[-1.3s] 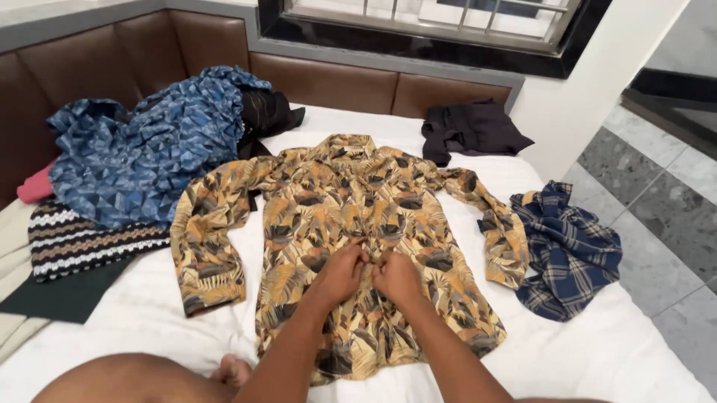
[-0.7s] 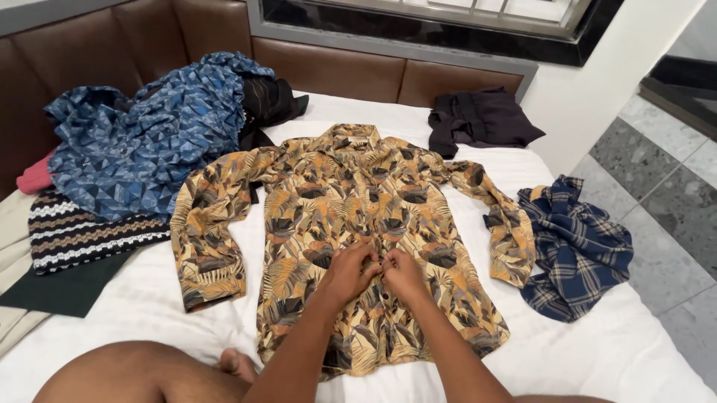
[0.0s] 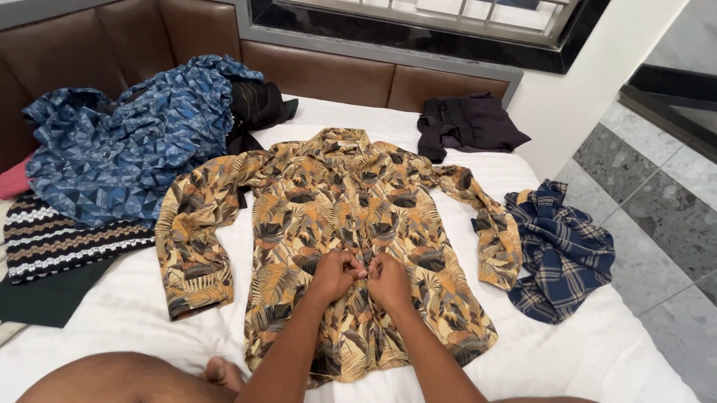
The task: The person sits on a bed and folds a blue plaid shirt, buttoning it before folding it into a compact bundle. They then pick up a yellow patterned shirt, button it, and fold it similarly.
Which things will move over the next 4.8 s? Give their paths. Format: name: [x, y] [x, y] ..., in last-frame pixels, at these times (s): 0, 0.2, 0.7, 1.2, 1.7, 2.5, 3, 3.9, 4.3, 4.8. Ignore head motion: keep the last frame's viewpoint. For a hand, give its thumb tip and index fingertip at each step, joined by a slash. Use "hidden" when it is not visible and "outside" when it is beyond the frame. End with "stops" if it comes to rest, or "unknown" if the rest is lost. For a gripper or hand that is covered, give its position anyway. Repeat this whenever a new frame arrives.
yellow leaf-patterned shirt: [350, 235] [350, 234] [347, 234] [349, 235] [351, 237] [348, 236] [348, 235] [350, 237] [349, 234] [335, 230]
left hand: [363, 274]/[360, 271] [362, 276]/[360, 274] [357, 265]/[355, 266] [356, 300]/[360, 294] [377, 305]/[371, 290] [366, 303]/[362, 301] [368, 306]/[363, 305] [340, 273]/[332, 257] [333, 284]/[305, 264] [326, 259]/[325, 253]
right hand: [373, 269]/[374, 269] [373, 273]/[372, 273] [373, 263]/[373, 265] [374, 297]/[379, 299] [377, 290]/[378, 292] [377, 298]/[383, 298] [383, 301]/[381, 297] [400, 289]/[420, 255] [414, 292]/[422, 287] [341, 303]/[338, 294]

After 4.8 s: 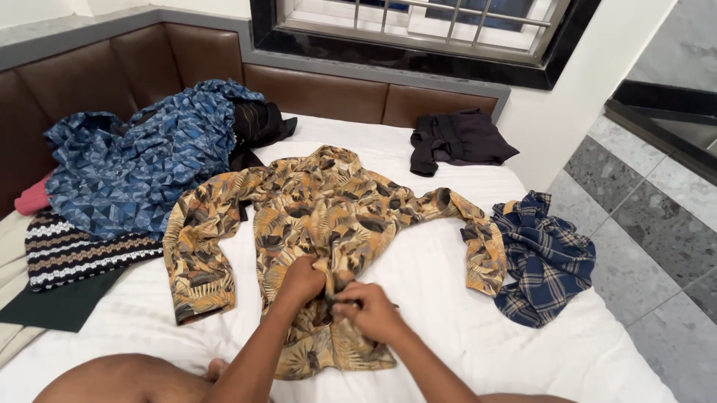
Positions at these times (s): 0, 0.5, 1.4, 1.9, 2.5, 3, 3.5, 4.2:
yellow leaf-patterned shirt: [329, 240] [344, 242] [367, 262] [374, 282] [405, 268] [415, 276] [467, 239] [381, 256]
left hand: [322, 268]/[321, 263] [365, 302]/[365, 298] [328, 250]/[347, 247] [342, 249]/[370, 259] [387, 297]/[372, 223] [403, 316]/[388, 239] [386, 322]/[381, 319] [383, 256]/[391, 233]
right hand: [335, 309]/[332, 300] [364, 291]/[386, 241] [372, 270]/[386, 244] [377, 283]/[369, 280] [426, 262]/[402, 246] [444, 255]/[415, 234] [520, 238]/[497, 210] [374, 299]/[382, 269]

